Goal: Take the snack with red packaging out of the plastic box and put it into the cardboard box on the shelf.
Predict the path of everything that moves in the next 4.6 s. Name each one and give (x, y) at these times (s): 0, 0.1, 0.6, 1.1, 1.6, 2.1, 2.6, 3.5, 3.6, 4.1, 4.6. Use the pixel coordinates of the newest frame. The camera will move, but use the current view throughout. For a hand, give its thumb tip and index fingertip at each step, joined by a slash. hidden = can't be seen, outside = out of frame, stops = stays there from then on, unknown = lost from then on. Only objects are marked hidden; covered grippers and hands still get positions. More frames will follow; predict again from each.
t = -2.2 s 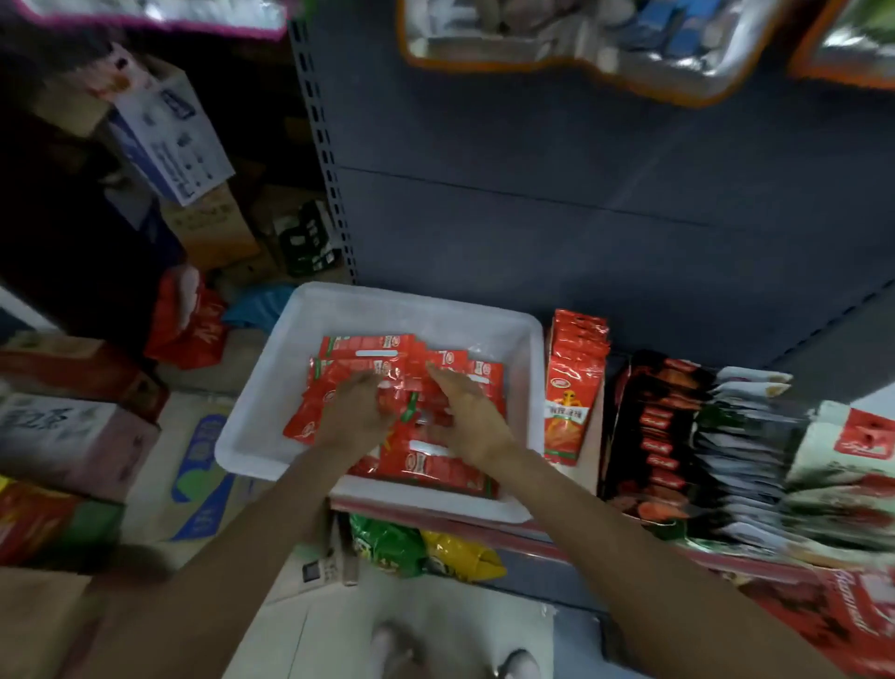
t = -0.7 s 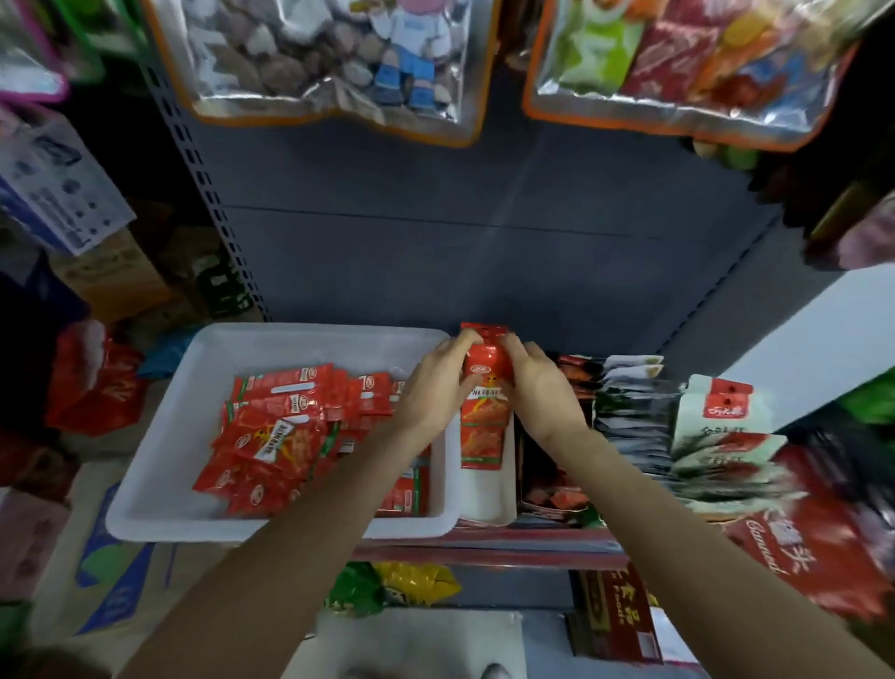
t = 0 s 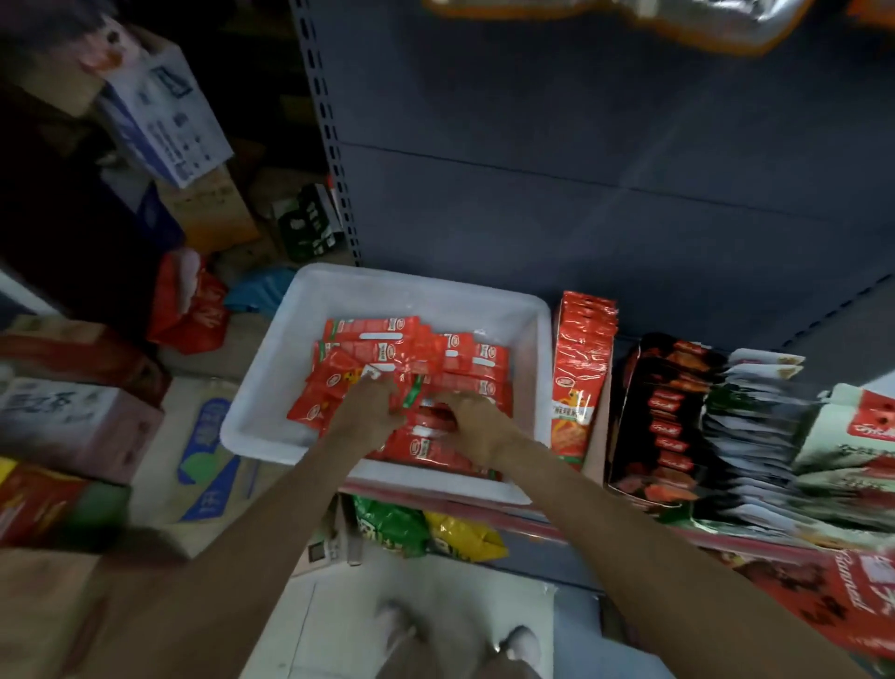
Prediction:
red snack packet: (427, 448) (413, 446) (458, 381) (600, 357) (576, 430) (569, 454) (569, 454) (569, 454) hidden hidden hidden
red snack packet: (357, 375) (357, 375) (357, 375) (357, 375) (357, 375) (357, 375) (358, 390) (589, 412) (581, 443) stops
red snack packet: hidden hidden hidden hidden hidden hidden hidden (414, 432) (414, 432) (414, 432) (364, 425)
left hand: (405, 417)/(401, 400) (396, 418)/(392, 404) (457, 386)/(453, 350) (579, 357)/(569, 350) (539, 390)/(541, 355) (350, 390)/(347, 367) (343, 376)/(320, 376) (587, 382)/(587, 364) (572, 390)/(575, 372) (395, 399)/(389, 380) (363, 413)/(353, 401)
right hand: (433, 445)/(426, 397) (430, 464)/(421, 410) (455, 378)/(435, 355) (611, 329)/(613, 319) (588, 392)/(577, 367) (415, 395)/(410, 355) (382, 437)/(382, 388) (612, 371)/(600, 342) (607, 385)/(587, 380) (446, 405)/(443, 374) (413, 433)/(407, 413)

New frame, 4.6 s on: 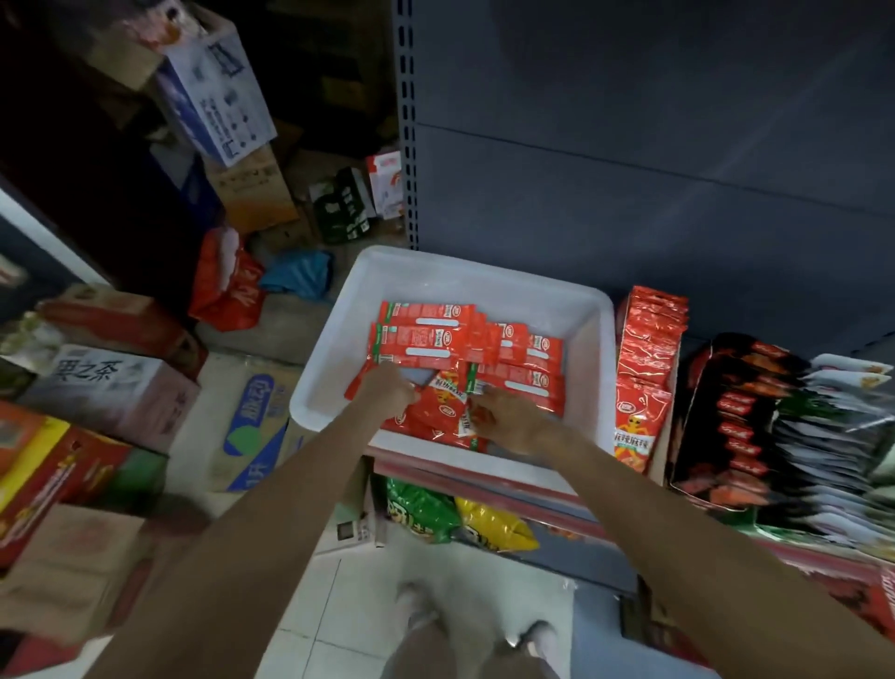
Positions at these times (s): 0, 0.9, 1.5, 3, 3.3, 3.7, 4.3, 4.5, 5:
red snack packet: (442, 406) (700, 336) (888, 248) hidden hidden hidden hidden hidden hidden
red snack packet: hidden hidden hidden hidden (448, 413) (472, 330) (697, 305) (673, 317) hidden
left hand: (423, 396)/(410, 383) (611, 277)/(612, 267) (627, 327)/(656, 311) (431, 372)/(409, 354) (419, 393)/(412, 390) (468, 280)/(469, 285) (676, 288)/(673, 283) (653, 312)/(653, 308) (496, 368)/(490, 364)
right hand: (471, 419)/(464, 399) (614, 326)/(613, 324) (772, 266)/(779, 259) (478, 400)/(478, 355) (470, 432)/(467, 386) (478, 337)/(482, 308) (704, 305)/(707, 296) (690, 314)/(687, 291) (543, 376)/(534, 351)

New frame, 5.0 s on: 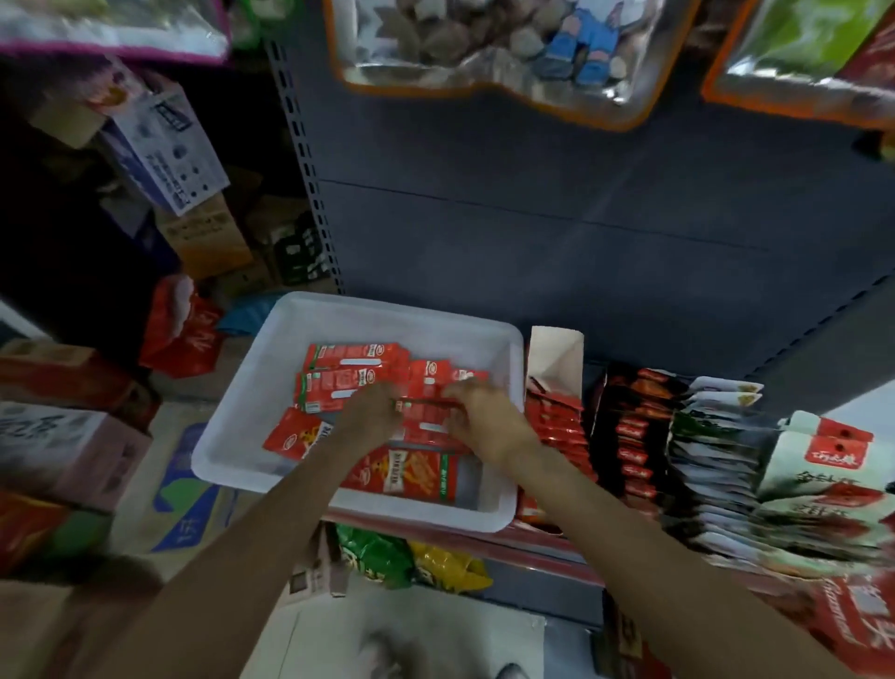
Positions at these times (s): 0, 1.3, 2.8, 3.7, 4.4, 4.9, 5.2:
red snack packet: (403, 473) (576, 337) (544, 380) hidden hidden hidden hidden
red snack packet: (333, 389) (333, 389) (333, 389) (354, 387) (479, 334) (575, 348) (563, 370)
left hand: (408, 407)/(405, 403) (551, 345)/(545, 336) (501, 383)/(521, 350) (345, 405)/(352, 362) (457, 364)/(451, 350) (533, 341)/(553, 334) (535, 367)/(556, 349)
right hand: (445, 414)/(439, 389) (563, 343)/(566, 336) (582, 380)/(551, 369) (404, 419)/(405, 377) (519, 318)/(517, 309) (612, 340)/(607, 341) (592, 370)/(584, 370)

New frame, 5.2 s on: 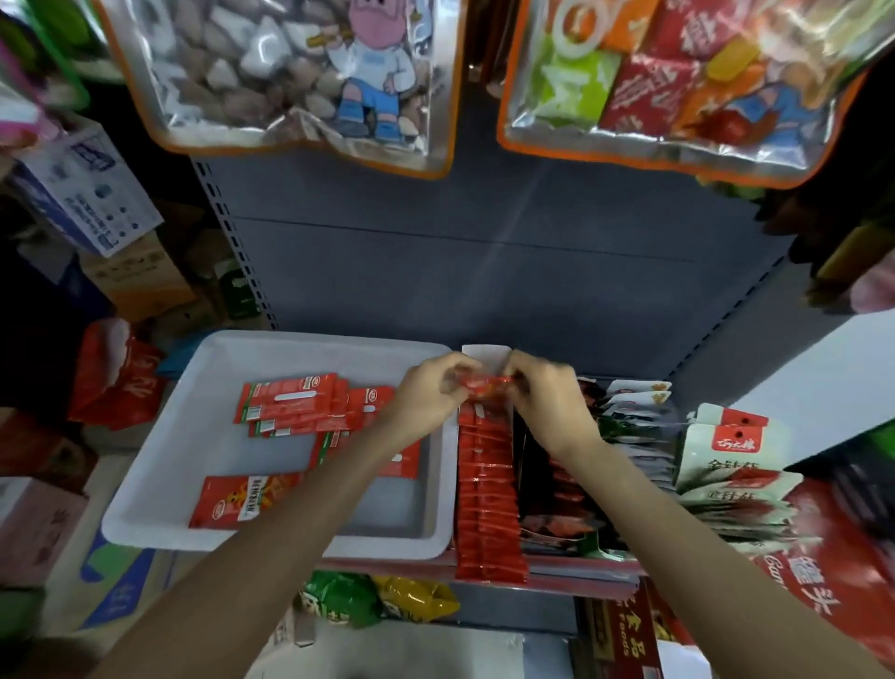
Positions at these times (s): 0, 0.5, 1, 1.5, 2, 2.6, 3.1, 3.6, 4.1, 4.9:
red snack packet: (291, 392) (291, 392) (294, 411) (415, 362) (494, 366) hidden hidden hidden hidden hidden
red snack packet: hidden hidden hidden (290, 420) (290, 420) (290, 420) (309, 412) (360, 374) (496, 360) hidden
left hand: (462, 386)/(481, 367) (322, 415)/(326, 395) (294, 425)/(299, 398) (390, 350)/(381, 343) (463, 360)/(469, 355) (399, 395)/(411, 382) (302, 445)/(294, 404) (336, 368)/(337, 373) (473, 358)/(470, 350) (323, 434)/(331, 408)
right hand: (515, 384)/(507, 385) (383, 419)/(373, 393) (336, 448)/(339, 413) (415, 350)/(412, 344) (506, 369)/(503, 358) (448, 397)/(441, 375) (337, 458)/(350, 416) (372, 380)/(366, 374) (516, 363)/(521, 359) (366, 428)/(367, 402)

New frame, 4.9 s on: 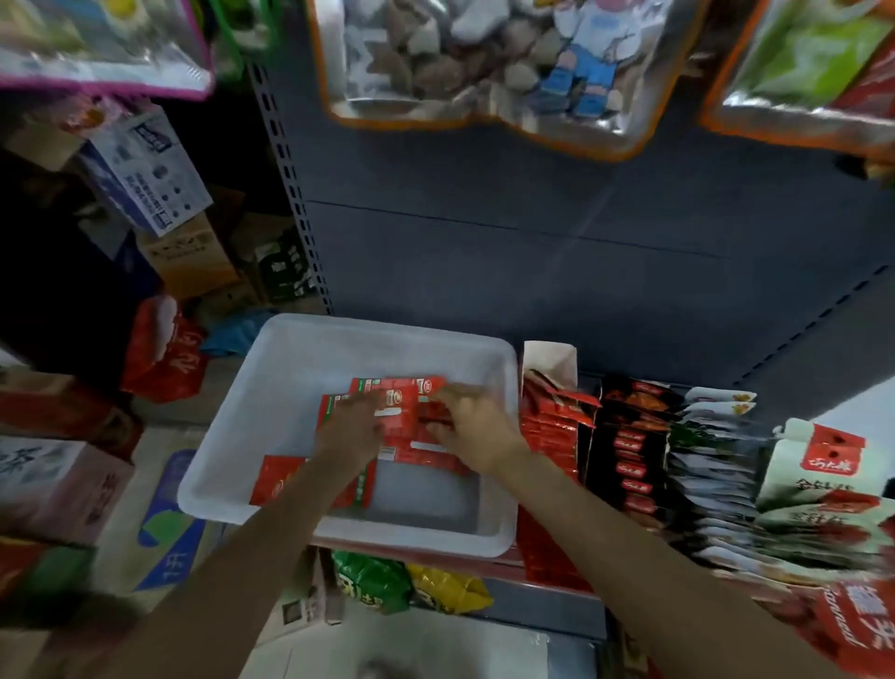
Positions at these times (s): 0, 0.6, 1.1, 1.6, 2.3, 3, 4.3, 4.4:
red snack packet: (371, 414) (388, 388) (546, 327) (594, 360) hidden hidden hidden hidden
red snack packet: (399, 388) (399, 388) (399, 388) (399, 388) (399, 388) (402, 368) (541, 357) (553, 356)
left hand: (379, 422)/(387, 396) (362, 387)/(371, 384) (511, 328)/(507, 323) (553, 365)/(554, 351) (416, 410)/(415, 380) (367, 390)/(379, 388) (472, 387)/(487, 365) (443, 395)/(453, 386)
right hand: (430, 420)/(429, 393) (410, 397)/(417, 369) (553, 326)/(552, 319) (597, 358)/(598, 362) (475, 403)/(470, 371) (424, 396)/(453, 360) (532, 392)/(519, 370) (492, 407)/(478, 384)

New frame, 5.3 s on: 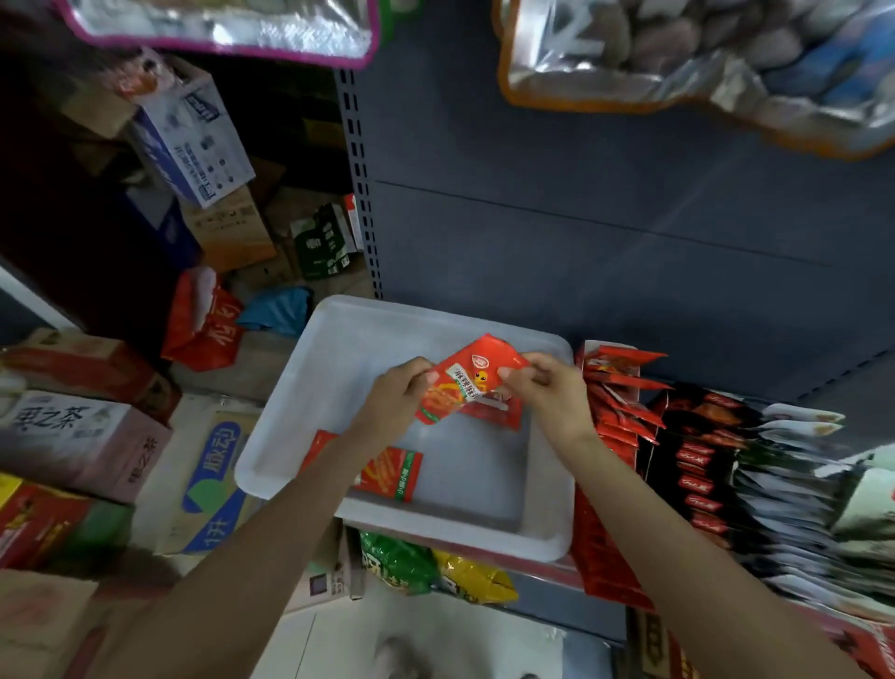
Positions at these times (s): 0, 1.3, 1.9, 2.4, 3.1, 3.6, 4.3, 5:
red snack packet: (468, 378) (638, 351) (644, 346) (620, 369) (629, 348) (629, 348) hidden hidden
red snack packet: (494, 409) (494, 409) (494, 409) (494, 409) (470, 391) (448, 410) (675, 346) (653, 352)
left hand: (433, 371)/(434, 384) (601, 360)/(613, 316) (611, 362)/(595, 352) (598, 369)/(627, 356) (410, 425)/(418, 387) (415, 426)/(438, 392) (583, 372)/(571, 362) (623, 391)/(623, 372)
right hand: (499, 372)/(503, 372) (686, 342)/(668, 336) (697, 336)/(693, 333) (662, 362)/(636, 363) (468, 426)/(476, 382) (473, 425)/(465, 404) (700, 342)/(709, 329) (676, 338)/(670, 338)

